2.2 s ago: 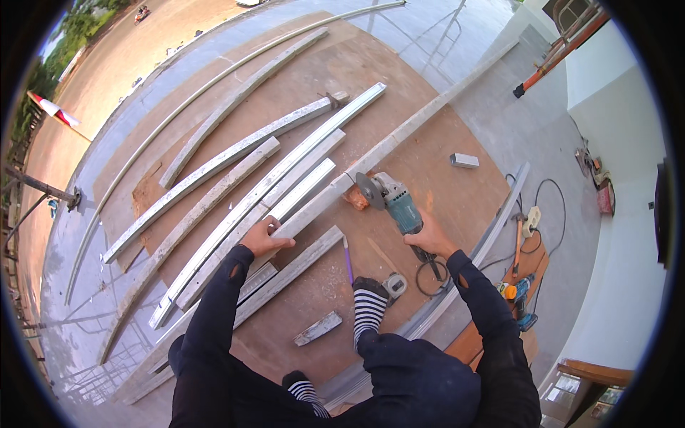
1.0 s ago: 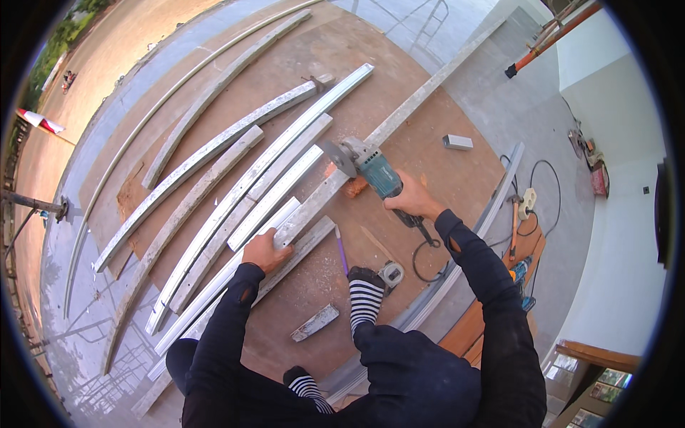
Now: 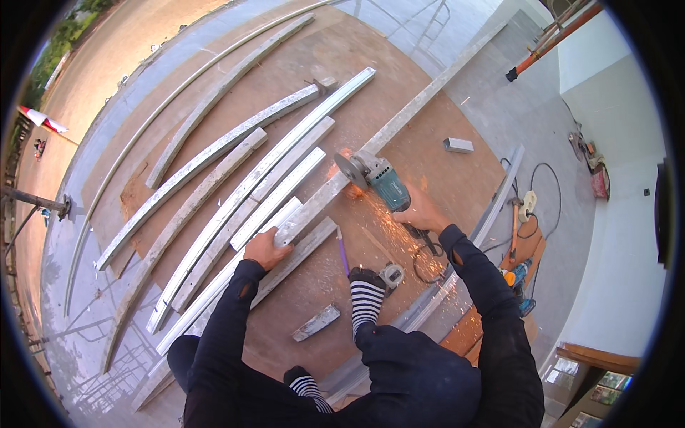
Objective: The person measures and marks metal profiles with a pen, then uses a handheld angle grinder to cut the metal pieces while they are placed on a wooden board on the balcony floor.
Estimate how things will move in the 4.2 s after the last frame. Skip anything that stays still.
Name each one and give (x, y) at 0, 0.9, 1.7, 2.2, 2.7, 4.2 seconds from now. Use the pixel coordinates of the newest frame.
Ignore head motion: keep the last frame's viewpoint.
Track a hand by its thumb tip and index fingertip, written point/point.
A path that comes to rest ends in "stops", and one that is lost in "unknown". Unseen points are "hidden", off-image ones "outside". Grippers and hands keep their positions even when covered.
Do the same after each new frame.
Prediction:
teal angle grinder: (387, 186) (404, 190) (382, 178) (380, 176) (385, 180) (435, 202)
long grey square metal tube: (375, 144) (378, 142) (373, 139) (374, 139) (374, 140) (422, 97)
left hand: (292, 247)/(277, 238) (295, 241)/(282, 243) (291, 232)/(280, 249) (291, 232)/(279, 248) (291, 231)/(280, 248) (213, 254)/(196, 245)
right hand: (394, 217)/(396, 189) (407, 224)/(409, 196) (390, 207)/(390, 181) (388, 205)/(388, 179) (394, 207)/(394, 180) (431, 211)/(418, 207)

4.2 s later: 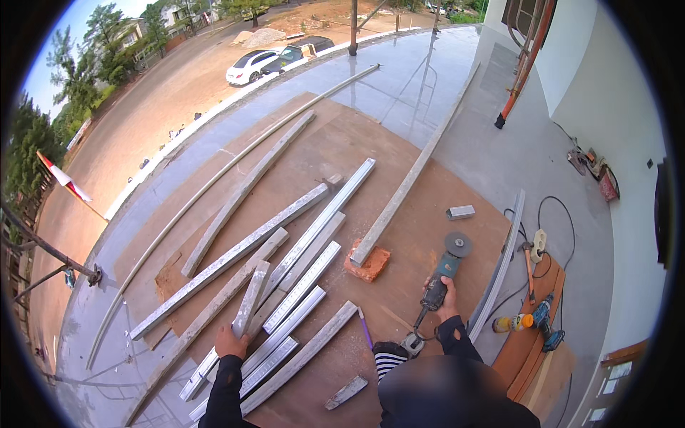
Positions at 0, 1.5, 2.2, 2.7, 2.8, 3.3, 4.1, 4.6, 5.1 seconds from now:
grey square metal tube section: (248, 303) (233, 327) (216, 348) (220, 339) (221, 334) (226, 321) (223, 340) (219, 334) (222, 330)
left hand: (247, 337)/(231, 329) (229, 314)/(225, 306) (211, 336)/(209, 332) (227, 325)/(222, 319) (227, 317)/(226, 314) (242, 293)/(240, 292) (231, 325)/(219, 317) (226, 322)/(216, 316) (237, 387)/(229, 385)
right hand: (443, 278)/(431, 278) (442, 271)/(446, 279) (437, 276)/(444, 282) (437, 278)/(442, 283) (437, 276)/(442, 283) (442, 268)/(448, 277) (426, 278)/(433, 282) (430, 283)/(439, 287) (425, 268)/(438, 273)

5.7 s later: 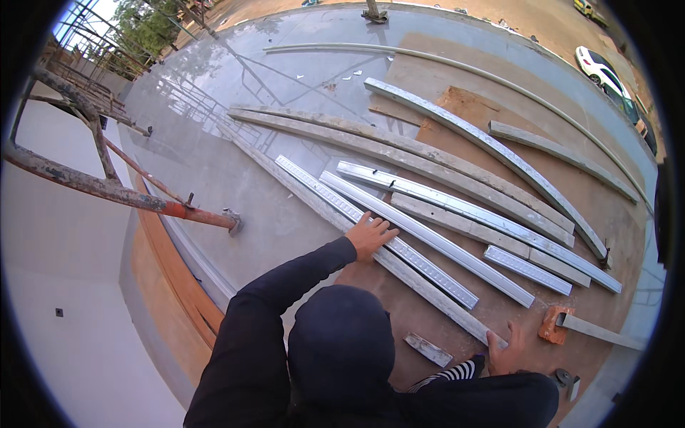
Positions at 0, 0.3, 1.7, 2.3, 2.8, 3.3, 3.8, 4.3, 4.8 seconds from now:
long grey square metal tube: (605, 335) (605, 335) (605, 335) (605, 335) (605, 335) (605, 335) (613, 336) (586, 324) (558, 317)
cement-stained grey square metal tube: (369, 244) (376, 255) (461, 165) (433, 167) (419, 162) (458, 174) (437, 161) stops
left hand: (372, 259)/(399, 232) (371, 260)/(398, 236) (401, 154)/(412, 139) (411, 179)/(427, 157) (407, 162)/(411, 157) (404, 161)/(417, 142) (424, 157)/(433, 145) (387, 244)/(392, 221) (403, 274)/(418, 255)
right hand: (493, 338)/(514, 326) (466, 342)/(484, 322) (541, 217)/(548, 201) (537, 229)/(547, 216) (535, 236)/(545, 223) (541, 225)/(554, 205) (572, 336)/(581, 318) (495, 312)/(508, 297) (472, 307)/(492, 267)

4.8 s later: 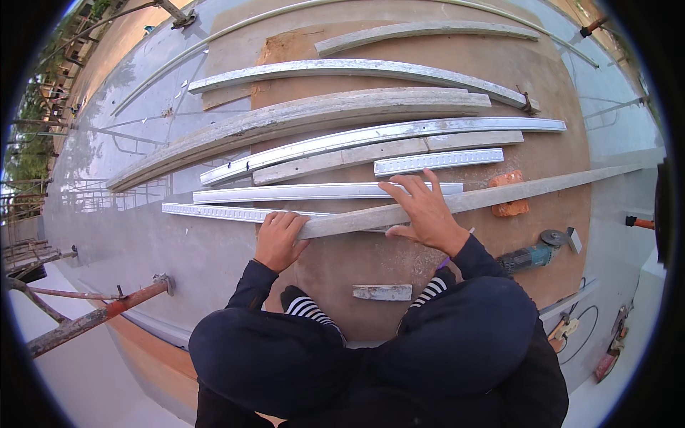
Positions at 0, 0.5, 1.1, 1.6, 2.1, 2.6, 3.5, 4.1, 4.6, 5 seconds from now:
long grey square metal tube: (492, 196) (489, 196) (464, 184) (367, 206) (404, 195) (451, 193) (348, 198) stops
cement-stained grey square metal tube: (289, 113) (289, 113) (289, 113) (289, 113) (289, 113) (289, 113) (346, 127) (336, 129) (330, 158) (333, 176)
left hand: (306, 244)/(306, 220) (248, 234)/(245, 218) (234, 231)/(221, 211) (252, 227)/(243, 208) (251, 219)/(238, 198) (257, 221)/(246, 198) (204, 173)/(208, 179) (308, 130)/(318, 129) (246, 171)/(254, 169) (246, 190)/(238, 202)
right hand: (392, 235)/(384, 186) (524, 205)/(523, 179) (365, 215)/(373, 188) (394, 221)/(397, 191) (447, 209)/(450, 183) (425, 186)/(430, 164) (423, 134)/(431, 114) (431, 173)/(421, 115) (444, 195)/(420, 158) (423, 203)/(400, 174)

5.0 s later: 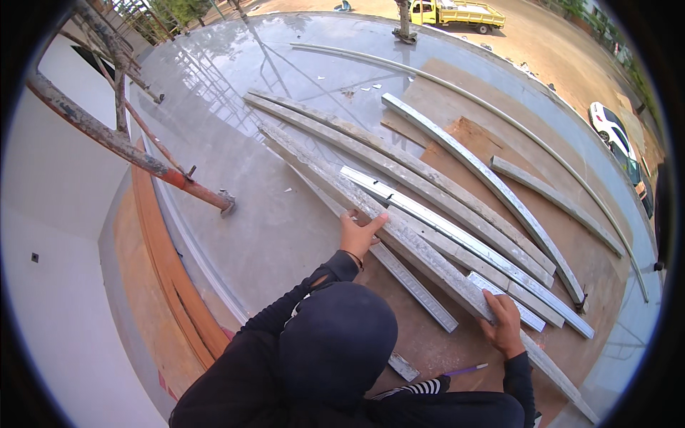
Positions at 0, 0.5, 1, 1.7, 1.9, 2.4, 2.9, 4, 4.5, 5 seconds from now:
long grey square metal tube: (433, 278) (433, 278) (433, 278) (433, 278) (433, 278) (433, 278) (433, 278) (433, 278) (441, 280) (481, 311)
cement-stained grey square metal tube: (423, 253) (425, 256) (425, 254) (420, 257) (441, 259) (473, 302) (454, 280) (423, 254) (391, 230) (408, 251)
left hand: (382, 213)/(361, 212) (379, 199)/(353, 203) (376, 197)/(354, 200) (366, 198)/(341, 203) (384, 188)/(369, 192) (347, 178)/(344, 182) (368, 211)/(371, 165) (372, 233)/(383, 220) (321, 191)/(331, 178) (367, 240)/(395, 211)
right hand: (482, 322)/(487, 292) (478, 324)/(484, 300) (478, 323)/(483, 298) (472, 321)/(477, 297) (484, 320)/(492, 296) (471, 319)/(482, 307) (415, 257)/(417, 257) (497, 332)/(505, 320) (447, 289)/(457, 281) (444, 280)/(448, 276)

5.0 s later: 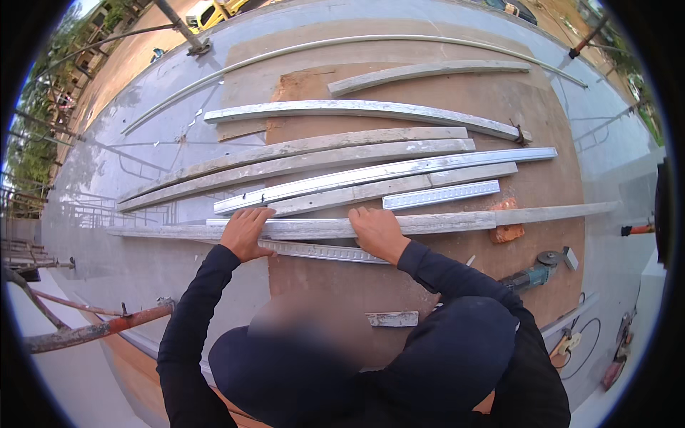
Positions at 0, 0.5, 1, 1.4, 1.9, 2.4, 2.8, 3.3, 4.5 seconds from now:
teal angle grinder: (532, 276) (532, 276) (532, 276) (532, 276) (532, 276) (532, 276) (532, 276) (532, 276) (505, 233)
long grey square metal tube: (412, 229) (498, 220) stops
cement-stained grey square metal tube: (316, 228) (348, 231) (346, 228) (348, 226) (338, 225) (337, 227) (315, 185) (329, 143) (267, 173)
purple pen with white cap: (470, 261) (470, 261) (447, 277) (511, 258) (493, 234) (493, 272) (461, 270) (439, 250) (439, 250)
left hand: (268, 255)/(267, 214) (310, 247)/(313, 224) (321, 248)/(326, 217) (330, 241)/(332, 221) (321, 241)/(324, 221) (324, 242)/(327, 220) (313, 206)/(310, 178) (325, 152)/(318, 132) (488, 292)/(478, 261)
right hand: (358, 231)/(357, 225) (431, 266)/(438, 269) (445, 277)/(447, 282) (509, 255)/(509, 251) (494, 231)/(495, 226) (492, 265)/(492, 263) (461, 273)/(457, 272) (511, 285)/(521, 293) (530, 243)/(499, 230)

